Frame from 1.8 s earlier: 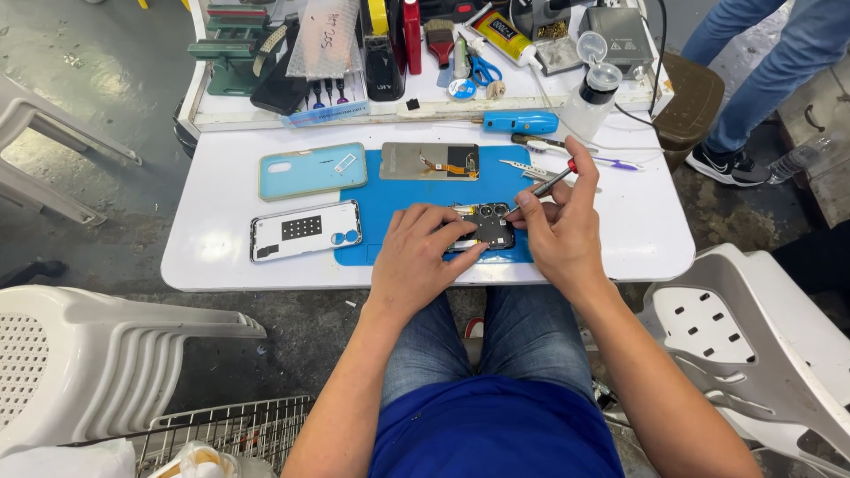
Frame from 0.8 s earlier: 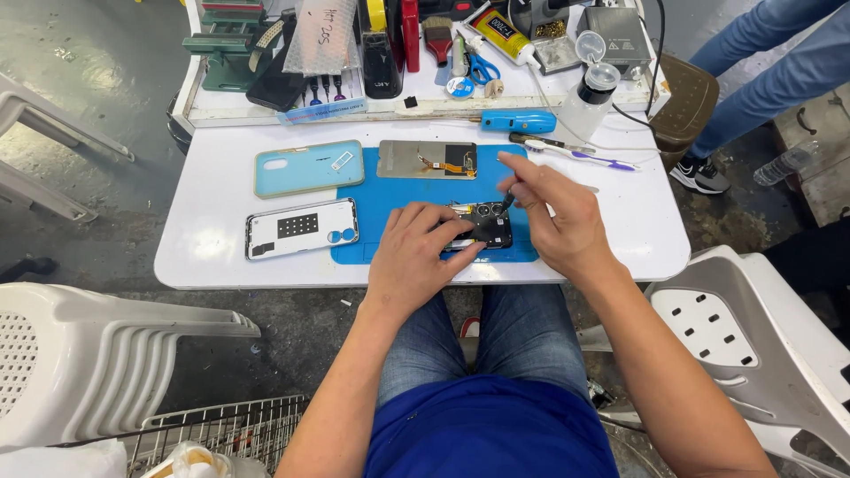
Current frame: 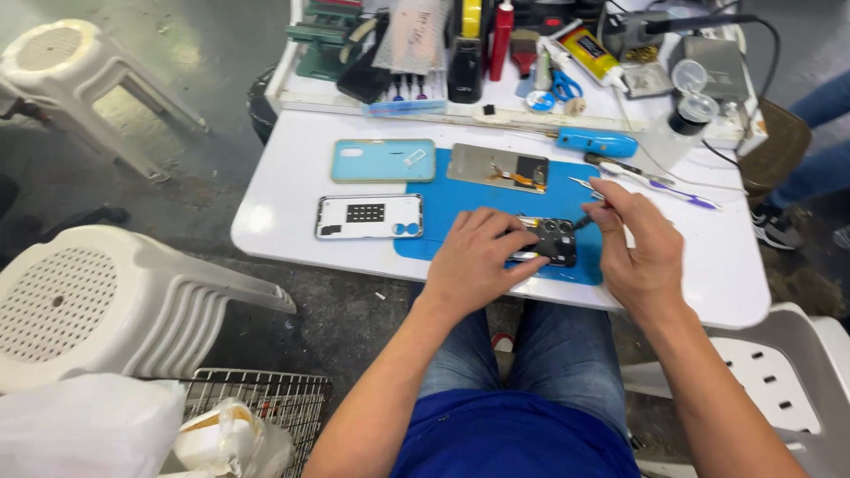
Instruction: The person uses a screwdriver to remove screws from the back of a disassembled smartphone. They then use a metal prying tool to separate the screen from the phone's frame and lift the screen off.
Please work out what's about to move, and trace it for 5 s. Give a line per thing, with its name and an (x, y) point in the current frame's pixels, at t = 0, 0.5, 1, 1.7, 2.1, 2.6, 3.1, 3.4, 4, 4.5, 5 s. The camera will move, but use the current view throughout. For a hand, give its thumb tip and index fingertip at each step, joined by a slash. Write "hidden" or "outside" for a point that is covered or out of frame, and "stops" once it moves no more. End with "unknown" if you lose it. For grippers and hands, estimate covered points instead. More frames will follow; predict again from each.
red-capped precision screwdriver: (586, 219) (517, 148) (412, 127) (583, 166) (581, 209) (580, 212) (623, 221) (620, 221) (619, 220) (621, 221) (595, 229)
left hand: (543, 258)/(534, 241) (541, 260)/(530, 242) (535, 263)/(522, 236) (533, 245)/(527, 234) (534, 245)/(533, 230) (533, 243)/(531, 234) (542, 252)/(537, 235) (547, 260)/(538, 243) stops
right hand: (594, 206)/(588, 178) (495, 166)/(530, 100) (404, 145)/(402, 85) (564, 174)/(616, 118) (566, 212)/(623, 162) (565, 215)/(623, 167) (605, 225)/(665, 176) (603, 223)/(663, 177) (600, 227)/(642, 181) (598, 229)/(646, 182) (586, 236)/(597, 195)

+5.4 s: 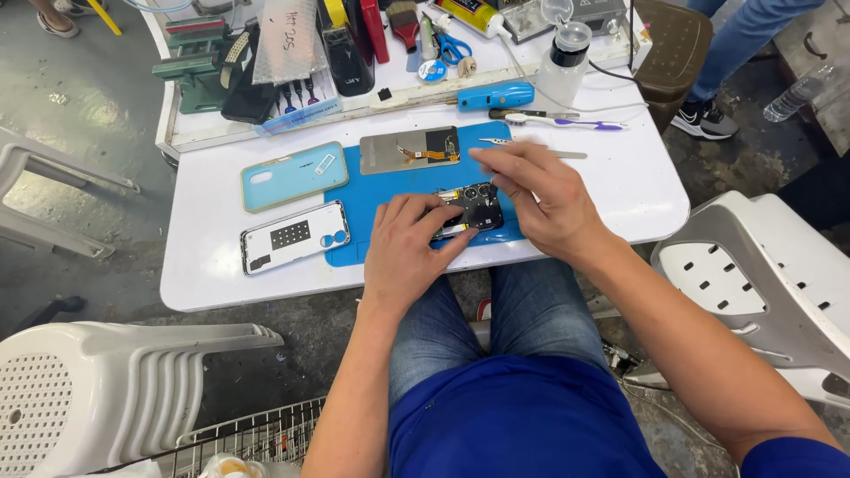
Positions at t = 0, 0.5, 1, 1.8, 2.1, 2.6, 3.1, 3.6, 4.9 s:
red-capped precision screwdriver: (494, 177) (490, 180) (386, 125) (290, 135) (422, 106) (486, 172) (491, 172) (504, 177) (469, 191)
left hand: (471, 230)/(459, 211) (468, 230)/(456, 212) (465, 234)/(452, 214) (454, 230)/(439, 218) (445, 216)/(436, 214) (456, 218)/(448, 204) (451, 217)/(448, 209) (445, 218)/(452, 211) (443, 224)/(455, 218)
right hand: (490, 175)/(468, 154) (487, 181)/(475, 153) (375, 146)/(377, 67) (288, 154)/(265, 87) (402, 126)/(423, 46) (474, 182)/(512, 117) (473, 183)/(516, 120) (490, 190)/(532, 123) (472, 197)/(456, 171)

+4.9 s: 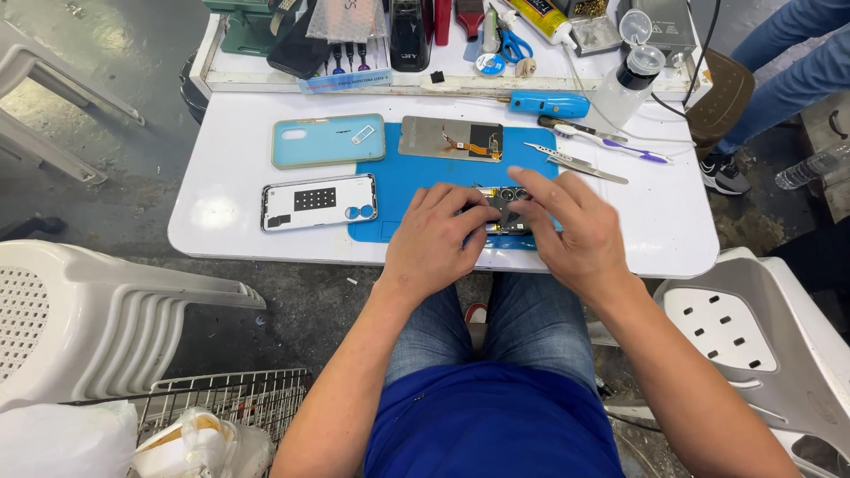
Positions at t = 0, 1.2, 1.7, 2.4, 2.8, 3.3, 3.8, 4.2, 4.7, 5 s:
red-capped precision screwdriver: (521, 195) (366, 98) (349, 120) (385, 105) (540, 167) (537, 178) (537, 181) (553, 181) (582, 207) (568, 213)
left hand: (481, 223)/(493, 219) (477, 227)/(484, 221) (477, 230)/(475, 230) (477, 225)/(475, 220) (488, 217)/(481, 193) (486, 213)/(490, 200) (488, 212)/(488, 204) stops
right hand: (520, 202)/(514, 173) (363, 119)/(354, 33) (349, 137)/(324, 71) (384, 125)/(379, 41) (527, 175)/(579, 111) (525, 181)/(581, 122) (523, 188)/(579, 128) (539, 186)/(599, 130) (563, 219)/(613, 165) (555, 225)/(589, 176)

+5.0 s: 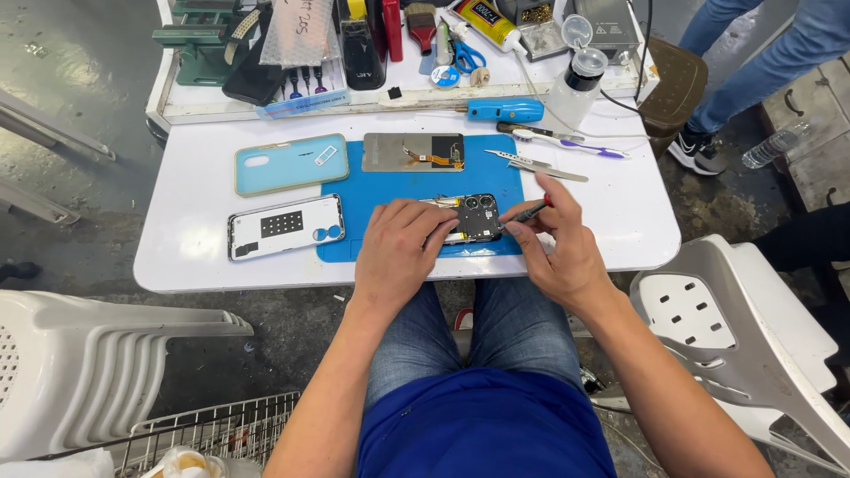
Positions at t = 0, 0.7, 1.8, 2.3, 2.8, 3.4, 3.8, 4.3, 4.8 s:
red-capped precision screwdriver: (526, 214) (504, 213) (502, 221) (499, 194) (493, 193) (494, 193) (494, 193) (493, 193) (555, 203)
right hand: (516, 226)/(541, 176) (497, 215)/(493, 181) (498, 238)/(498, 186) (480, 210)/(530, 148) (475, 208)/(532, 147) (474, 207)/(532, 146) (474, 207)/(532, 145) (472, 208)/(528, 146) (535, 216)/(593, 156)

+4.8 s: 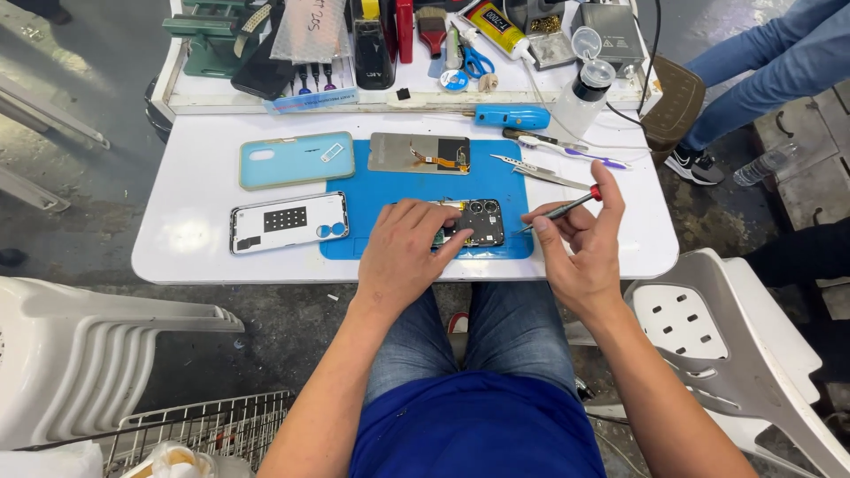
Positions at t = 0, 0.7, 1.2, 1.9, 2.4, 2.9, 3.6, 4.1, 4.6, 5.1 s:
red-capped precision screwdriver: (562, 210) (532, 220) (508, 224) (513, 218) (523, 204) (528, 150) (548, 155) stops
tiny thin dark pin: (312, 151) (312, 151) (312, 151) (312, 151) (312, 151) (312, 151) hidden hidden (372, 192) (380, 194)
left hand: (466, 233)/(458, 214) (464, 232)/(458, 214) (465, 234)/(457, 216) (466, 233)/(455, 216) (466, 235)/(459, 213) (441, 255)/(424, 200) (307, 147)/(303, 155) (297, 153)/(295, 165) (384, 191)/(373, 192) (310, 169)/(313, 163)
right hand: (541, 222)/(601, 165) (524, 232)/(555, 179) (519, 214)/(509, 182) (506, 223)/(508, 179) (520, 212)/(535, 166) (540, 160)/(537, 151) (542, 162)/(537, 155) stops

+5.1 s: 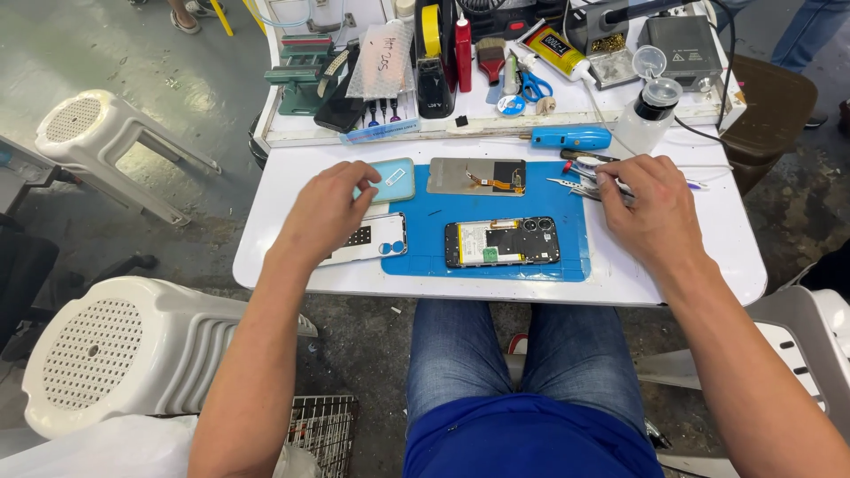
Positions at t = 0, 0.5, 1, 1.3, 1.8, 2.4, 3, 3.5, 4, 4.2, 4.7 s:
opened smartphone body: (502, 243) (502, 243) (502, 243) (502, 243) (502, 243) (502, 243) (502, 243) (502, 243) (497, 240) (501, 244) (394, 254)
phone back cover with white inside: (359, 239) (359, 239) (359, 239) (359, 239) (359, 239) (359, 239) (353, 241) (491, 269) (595, 258) (647, 253) (622, 248)
white SIM card tray: (394, 175) (398, 174) (410, 177) (513, 192) (418, 171) (420, 206) stops
left hand: (372, 190)/(376, 184) (389, 179)/(385, 185) (405, 178)/(408, 171) (505, 200)/(504, 193) (403, 175)/(407, 171) (401, 205)/(405, 201) (360, 269)/(350, 220) (456, 287)/(490, 259) (502, 288)/(498, 213) (499, 276)/(500, 222) (399, 284)/(392, 220)
right hand: (602, 178)/(598, 170) (602, 177)/(600, 171) (593, 172)/(582, 167) (522, 197)/(516, 173) (555, 211)/(546, 202) (559, 211)/(550, 208) (563, 213)/(554, 213) (534, 282)/(552, 219) (638, 270)/(676, 218) (684, 264)/(727, 220) (654, 259)/(681, 207)

